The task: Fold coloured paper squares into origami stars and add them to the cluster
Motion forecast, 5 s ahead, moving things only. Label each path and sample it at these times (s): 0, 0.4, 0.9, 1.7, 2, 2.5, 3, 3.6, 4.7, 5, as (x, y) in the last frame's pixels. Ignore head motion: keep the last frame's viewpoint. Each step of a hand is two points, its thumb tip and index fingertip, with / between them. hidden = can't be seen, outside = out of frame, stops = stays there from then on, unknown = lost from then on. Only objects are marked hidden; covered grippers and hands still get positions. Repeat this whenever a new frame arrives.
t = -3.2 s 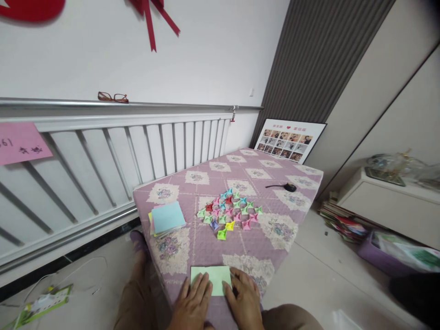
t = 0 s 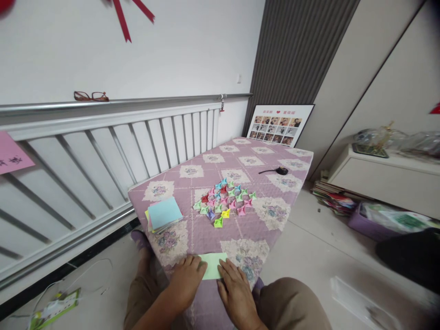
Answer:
light green origami paper: (210, 266) (210, 266) (210, 265) (210, 266) (211, 265) (210, 265) (209, 268) (216, 291) (213, 272) (213, 272)
left hand: (197, 274)/(207, 265) (198, 272)/(206, 264) (199, 271)/(207, 261) (204, 278)/(205, 265) (201, 269)/(207, 261) (201, 272)/(201, 274) (204, 290)/(206, 293) (194, 307)/(212, 288) (204, 275)/(201, 282) (204, 277)/(202, 283)
right hand: (222, 282)/(216, 267) (223, 282)/(216, 267) (223, 282)/(217, 267) (223, 283)/(217, 267) (223, 282)/(216, 267) (223, 283)/(217, 267) (214, 284)/(211, 285) (226, 292)/(215, 288) (221, 273)/(225, 282) (221, 273)/(225, 281)

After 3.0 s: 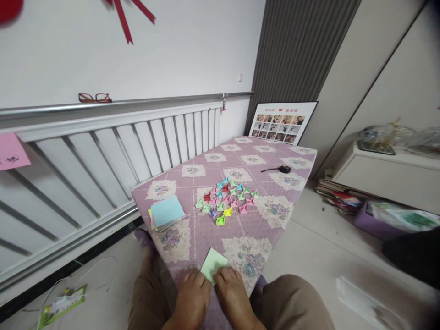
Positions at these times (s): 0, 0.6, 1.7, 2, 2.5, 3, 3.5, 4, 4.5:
light green origami paper: (212, 266) (218, 287) (216, 270) stops
left hand: (207, 287)/(209, 290) (197, 303)/(214, 285) (206, 272)/(204, 280) (206, 275)/(204, 280) (205, 275)/(205, 273) (213, 278)/(221, 270) (206, 276)/(214, 268) (209, 289)/(218, 281) (201, 295)/(211, 282)
right hand: (217, 281)/(213, 282) (228, 289)/(218, 284) (223, 270)/(228, 279) (223, 270)/(227, 278) (223, 271)/(227, 277) (230, 273)/(224, 271) (226, 290)/(219, 280) (229, 290)/(219, 281) (229, 268)/(225, 264)

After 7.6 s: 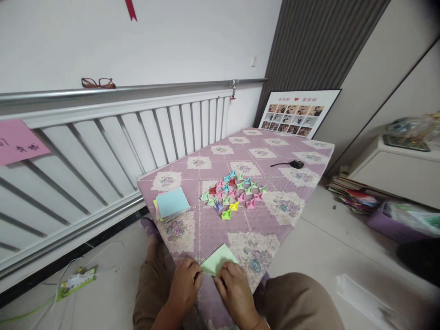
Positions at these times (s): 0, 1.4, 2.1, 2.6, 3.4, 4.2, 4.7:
light green origami paper: (219, 260) (217, 260) (218, 260) (219, 259) (220, 259) (214, 274) (218, 273)
left hand: (198, 273)/(202, 277) (197, 266)/(196, 268) (199, 279)/(208, 272) (194, 280)/(204, 273) (201, 265)/(206, 266) (196, 265)/(202, 262) (206, 296)/(215, 281)
right hand: (218, 277)/(218, 280) (219, 268)/(223, 274) (221, 269)/(223, 273) (215, 279)/(214, 279) (217, 274)/(216, 276) (226, 269)/(226, 266) (231, 271)/(226, 271)

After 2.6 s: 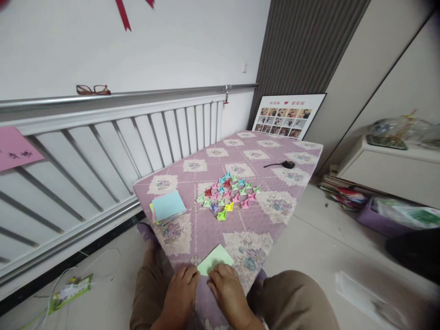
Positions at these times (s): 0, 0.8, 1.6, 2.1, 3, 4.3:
light green origami paper: (215, 259) (216, 259) (209, 274) (214, 274) (215, 266) (216, 265)
left hand: (191, 282)/(201, 274) (197, 267)/(203, 267) (192, 265)/(198, 262) (202, 297)/(211, 281) (200, 269)/(199, 274) (205, 281)/(211, 275)
right hand: (211, 280)/(210, 279) (214, 274)/(213, 276) (221, 269)/(222, 265) (226, 271)/(222, 271) (219, 274)/(221, 280) (222, 273)/(221, 274)

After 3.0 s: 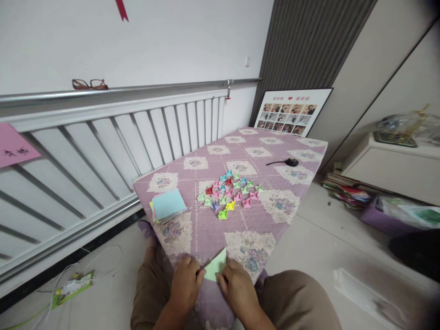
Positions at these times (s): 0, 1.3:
left hand: (201, 269)/(199, 274) (206, 281)/(212, 275)

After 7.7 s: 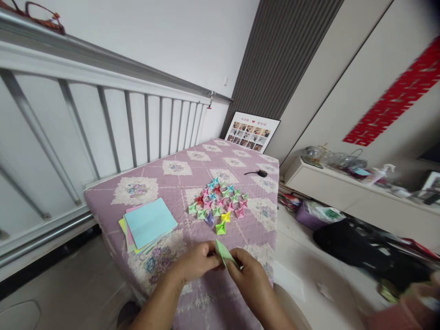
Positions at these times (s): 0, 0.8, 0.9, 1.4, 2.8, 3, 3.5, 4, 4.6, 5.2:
light green origami paper: (225, 254) (222, 259) (221, 258) (218, 249) (220, 268) (222, 273) (223, 275) (224, 275) (222, 275) (219, 274)
left hand: (226, 262)/(229, 257) (219, 258)/(221, 246) (219, 255)/(220, 248) (216, 252)/(218, 246) (211, 256)/(217, 255) (212, 263)/(218, 263) (213, 273)/(220, 271) (220, 287)/(222, 275) (217, 294)/(222, 280) (215, 287)/(220, 291)
right hand: (226, 258)/(224, 262) (229, 256)/(228, 260) (229, 256)/(229, 261) (228, 254)/(224, 256) (228, 262)/(224, 256) (232, 268)/(225, 264) (234, 277)/(224, 267) (235, 283)/(224, 270) (233, 278)/(224, 277) (226, 284)/(225, 279)

